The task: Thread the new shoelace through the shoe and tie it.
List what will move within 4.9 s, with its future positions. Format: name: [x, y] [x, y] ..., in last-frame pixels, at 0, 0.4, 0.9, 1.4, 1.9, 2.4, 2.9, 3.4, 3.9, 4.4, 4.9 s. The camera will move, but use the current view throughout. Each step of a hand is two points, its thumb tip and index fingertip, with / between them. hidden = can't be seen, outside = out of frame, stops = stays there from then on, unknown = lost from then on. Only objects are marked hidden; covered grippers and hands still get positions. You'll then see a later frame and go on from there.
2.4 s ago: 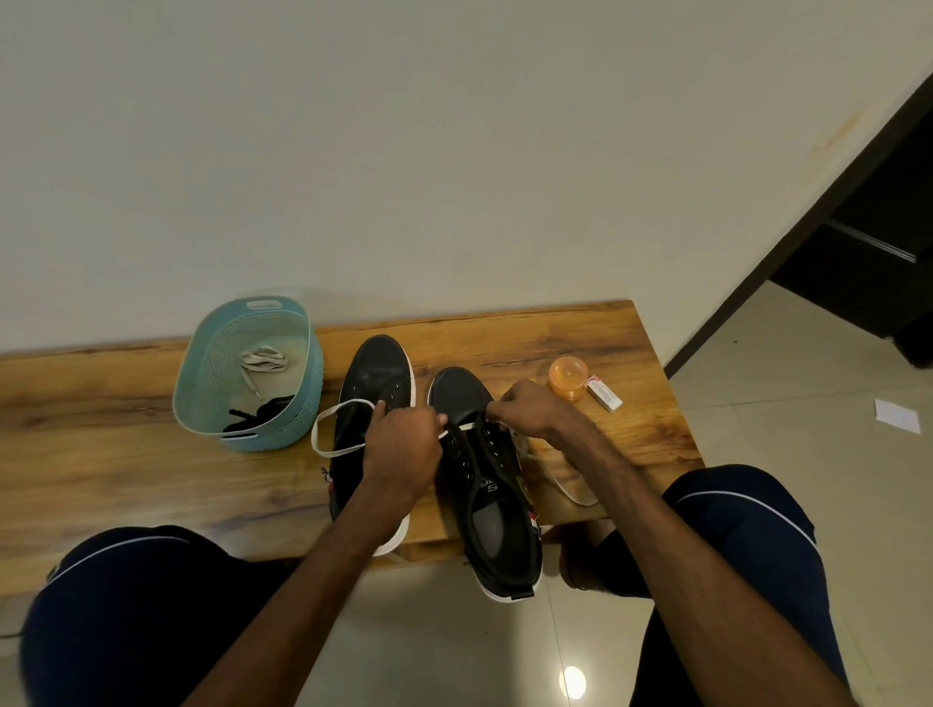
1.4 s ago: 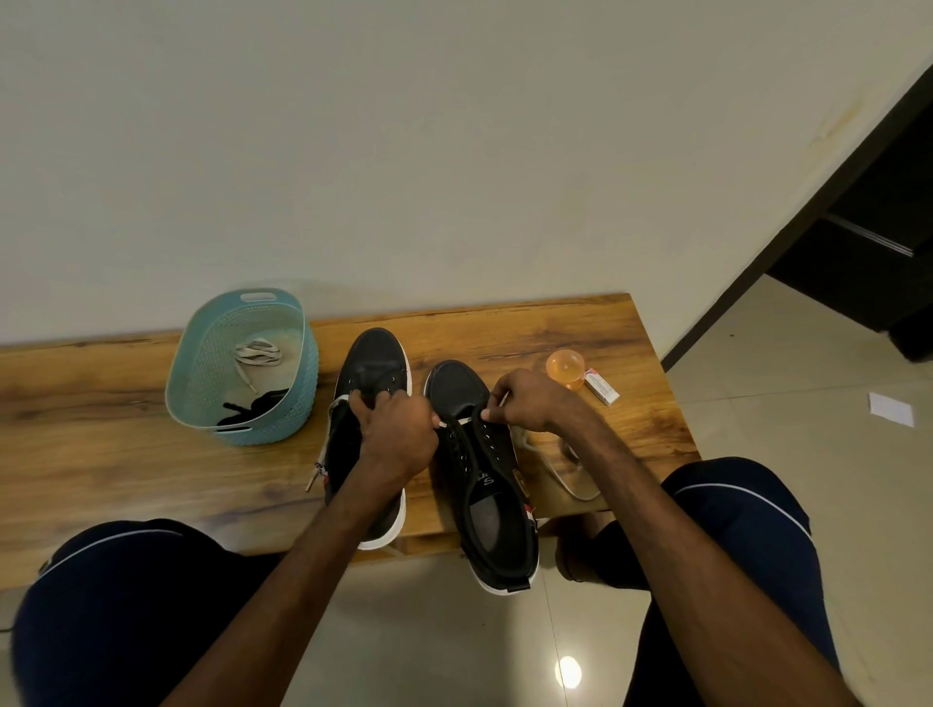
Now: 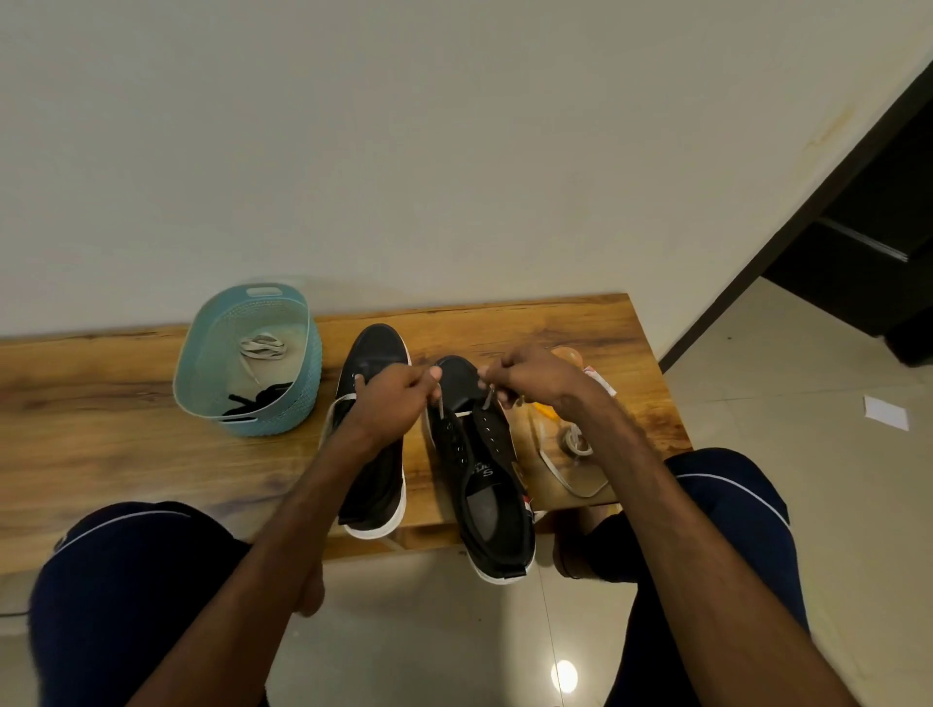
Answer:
black sneaker with white sole: [480, 469] [480, 469] [480, 469] [484, 477] [482, 475] [483, 489] [482, 488] [483, 485] [480, 496] stops
white shoelace: [464, 413] [463, 356] [485, 443] [470, 437] [449, 457] [500, 434] [483, 458] [500, 434] [435, 450] [437, 370] [429, 472]
left hand: [434, 363]/[439, 401] [415, 211]/[450, 254] [403, 275]/[427, 282] [441, 415]/[433, 409] [403, 400]/[415, 421] [492, 430]/[483, 420] [463, 429]/[457, 422] [500, 459]/[487, 439] [340, 320]/[378, 324] [339, 171]/[386, 175] [410, 320]/[415, 328]
right hand: [482, 371]/[484, 388] [479, 232]/[462, 260] [519, 257]/[490, 283] [488, 430]/[484, 401] [491, 436]/[482, 405] [539, 405]/[520, 403] [548, 408]/[531, 402] [549, 472]/[547, 480] [532, 447]/[533, 444] [493, 145]/[466, 144] [486, 324]/[480, 330]

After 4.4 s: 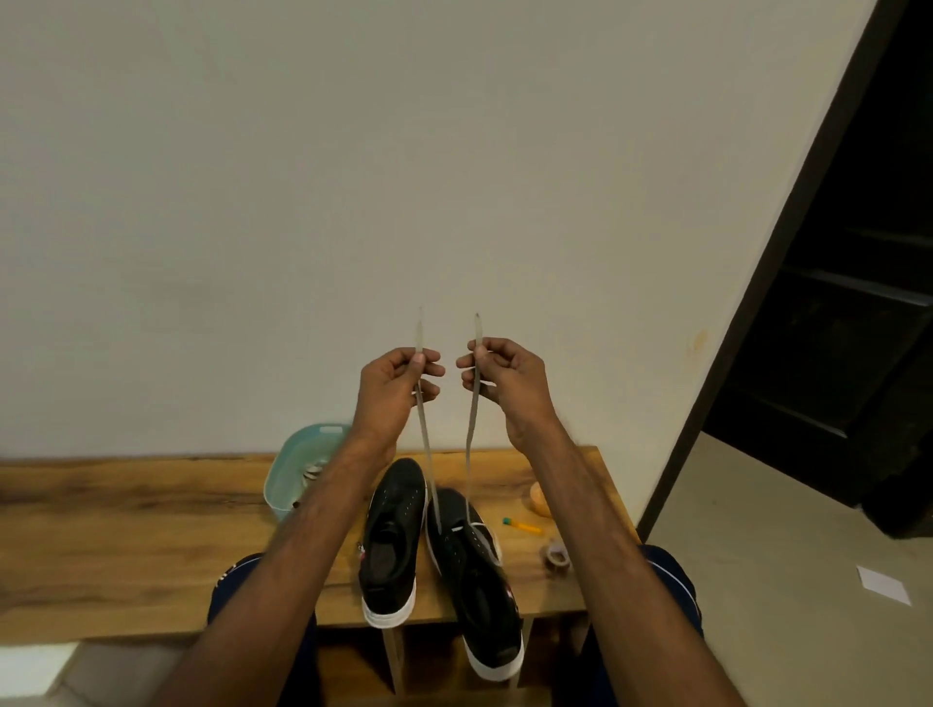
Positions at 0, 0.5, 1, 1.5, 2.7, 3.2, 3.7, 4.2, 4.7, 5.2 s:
white shoelace: [452, 445] [441, 527] [463, 525] [455, 523] [439, 422] [452, 434] [449, 444] [446, 438] [447, 453] [446, 464]
left hand: [419, 357]/[437, 359] [438, 428]/[440, 435] [444, 520]/[436, 517] [421, 510]/[433, 527] [405, 272]/[436, 289] [434, 281]/[432, 275] [423, 278]/[425, 275] [421, 282]/[425, 280] [427, 290]/[431, 290] [388, 298]/[396, 299]
right hand: [480, 350]/[470, 349] [480, 437]/[477, 441] [473, 529]/[479, 530] [462, 537]/[485, 526] [449, 299]/[437, 284] [456, 283]/[450, 283] [454, 289]/[448, 285] [448, 288]/[444, 284] [455, 297]/[452, 292] [493, 292]/[486, 289]

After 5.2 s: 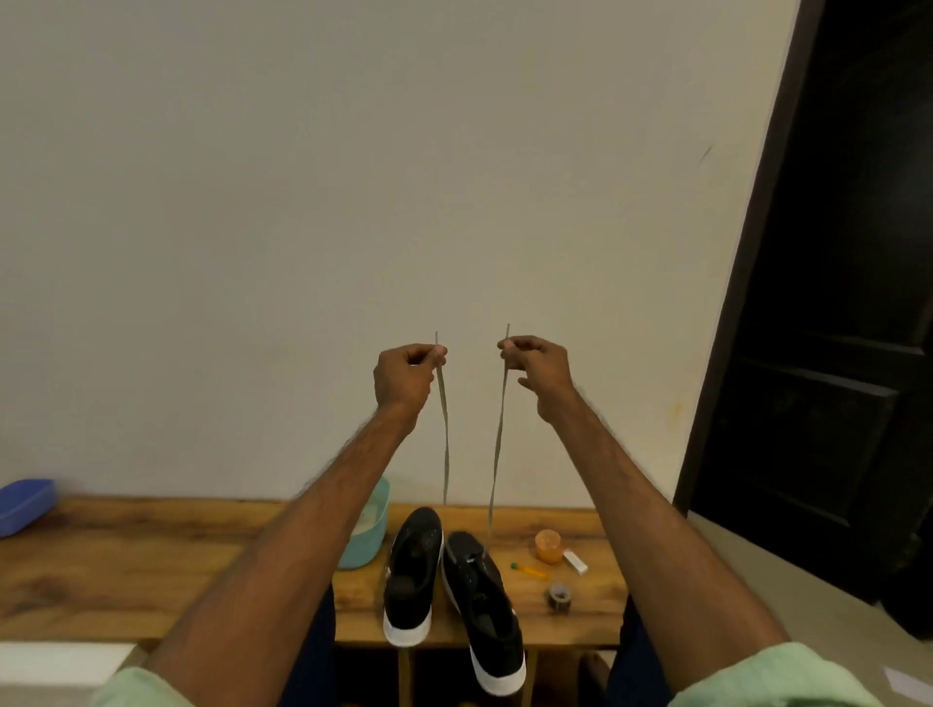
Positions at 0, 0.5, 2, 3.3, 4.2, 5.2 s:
black sneaker with white sole: [484, 612] [484, 612] [471, 597] stops
white shoelace: [471, 466] [475, 547] [472, 558] [475, 550] [472, 539] [460, 552]
left hand: [440, 350]/[444, 352] [452, 502]/[452, 529] [440, 551]/[435, 550] [444, 544]/[450, 563] [459, 560]/[452, 559] [455, 557]/[453, 554]
right hand: [505, 350]/[501, 349] [509, 492]/[505, 501] [493, 579]/[490, 587] [496, 563]/[491, 570] [476, 535]/[476, 539] [464, 559]/[463, 567]

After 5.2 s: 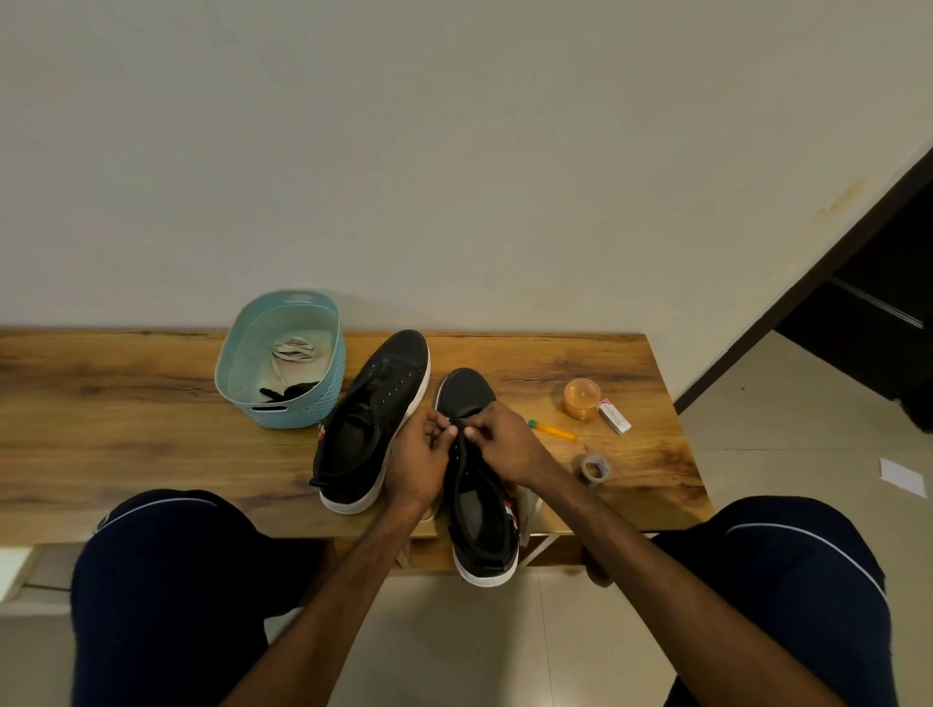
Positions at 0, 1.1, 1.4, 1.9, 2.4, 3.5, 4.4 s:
white shoelace: [459, 424] [420, 420] [450, 428] [440, 441] [447, 429] [420, 428] [467, 443]
left hand: [452, 430]/[449, 426] [360, 372]/[381, 380] [442, 449]/[427, 454] [418, 468]/[424, 485] [419, 438]/[419, 423] [356, 391]/[367, 392] [455, 443]/[460, 460]
right hand: [464, 431]/[463, 451] [465, 447]/[482, 439] [465, 447]/[481, 440] [467, 447]/[484, 443] [468, 446]/[485, 441] [446, 432]/[433, 442] [489, 436]/[485, 435]

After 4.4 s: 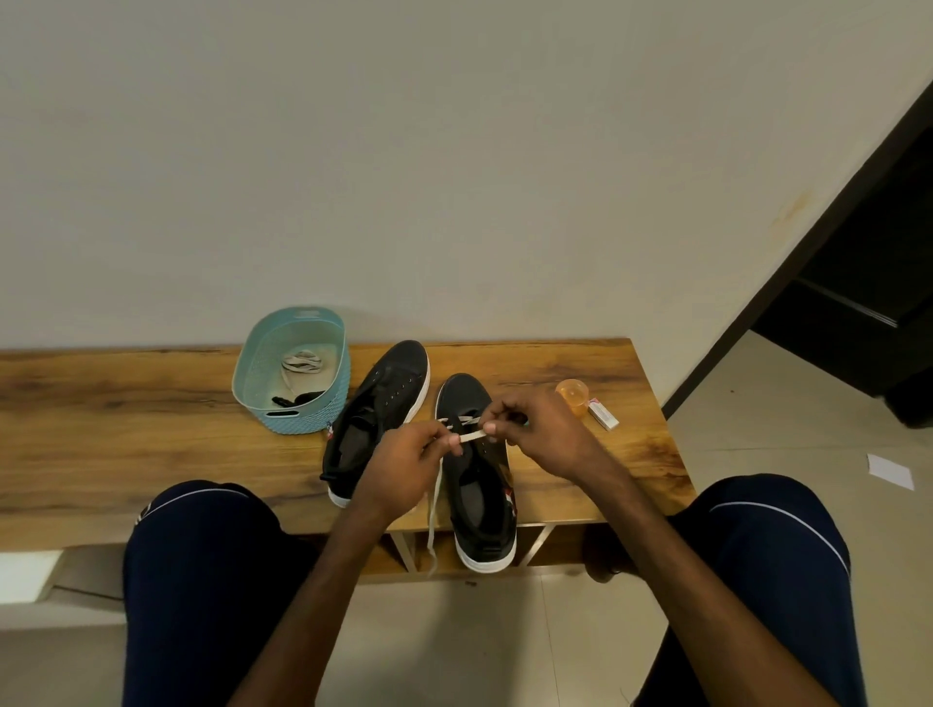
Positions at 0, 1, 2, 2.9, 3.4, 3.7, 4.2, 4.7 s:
white shoelace: [465, 434] [456, 443] [463, 430] [475, 434] [482, 433] [505, 426] [467, 441] [489, 438]
left hand: [455, 434]/[459, 450] [471, 443]/[470, 428] [457, 435]/[459, 434] [474, 433]/[473, 429] [480, 445]/[460, 415] [479, 451]/[438, 428] [474, 465]/[431, 435] [476, 460]/[454, 453]
right hand: [485, 428]/[482, 427] [468, 426]/[475, 420] [500, 441]/[490, 428] [486, 442]/[483, 435] [511, 420]/[505, 418] [634, 329]/[636, 328] [498, 442]/[497, 440] [530, 445]/[538, 443]

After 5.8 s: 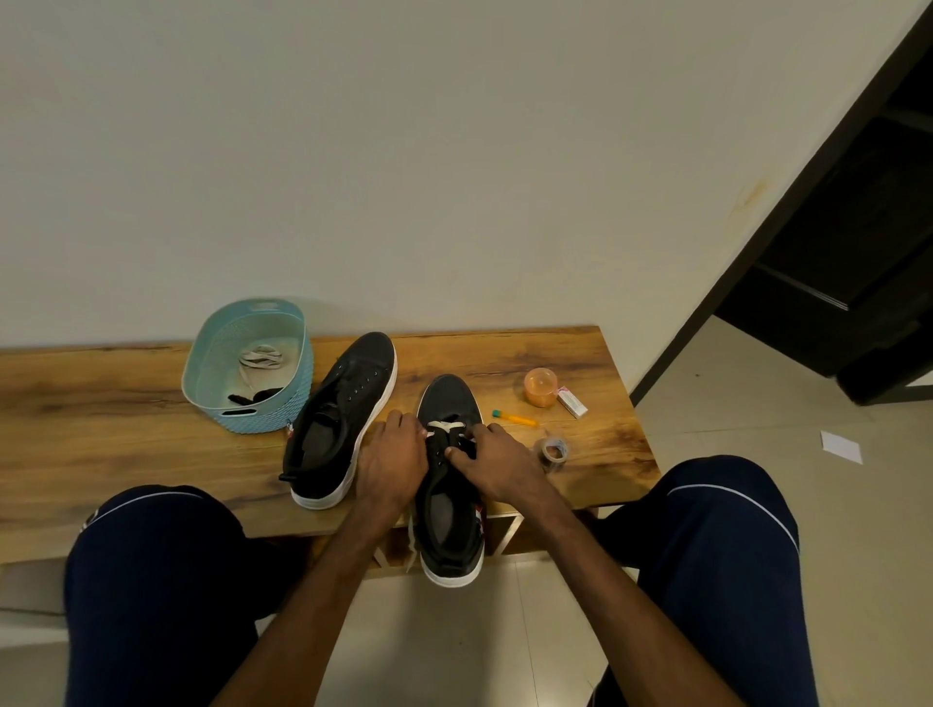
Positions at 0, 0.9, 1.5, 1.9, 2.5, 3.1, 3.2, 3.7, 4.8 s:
white shoelace: [446, 429] [442, 430] [466, 435] [449, 430] [431, 437] [421, 436] [408, 430] [431, 438] [430, 444]
left hand: [422, 424]/[417, 425] [420, 428]/[413, 438] [455, 469]/[428, 437] [423, 447]/[423, 437] [415, 443]/[434, 445] [374, 419]/[388, 419] [329, 396]/[350, 391] [430, 451]/[425, 449] [409, 436]/[399, 441]
right hand: [449, 446]/[469, 430] [469, 428]/[482, 435] [498, 423]/[494, 420] [462, 437]/[459, 438] [443, 447]/[443, 446] [424, 466]/[439, 435] [426, 469]/[439, 433] [429, 471]/[448, 431] [437, 471]/[477, 438]

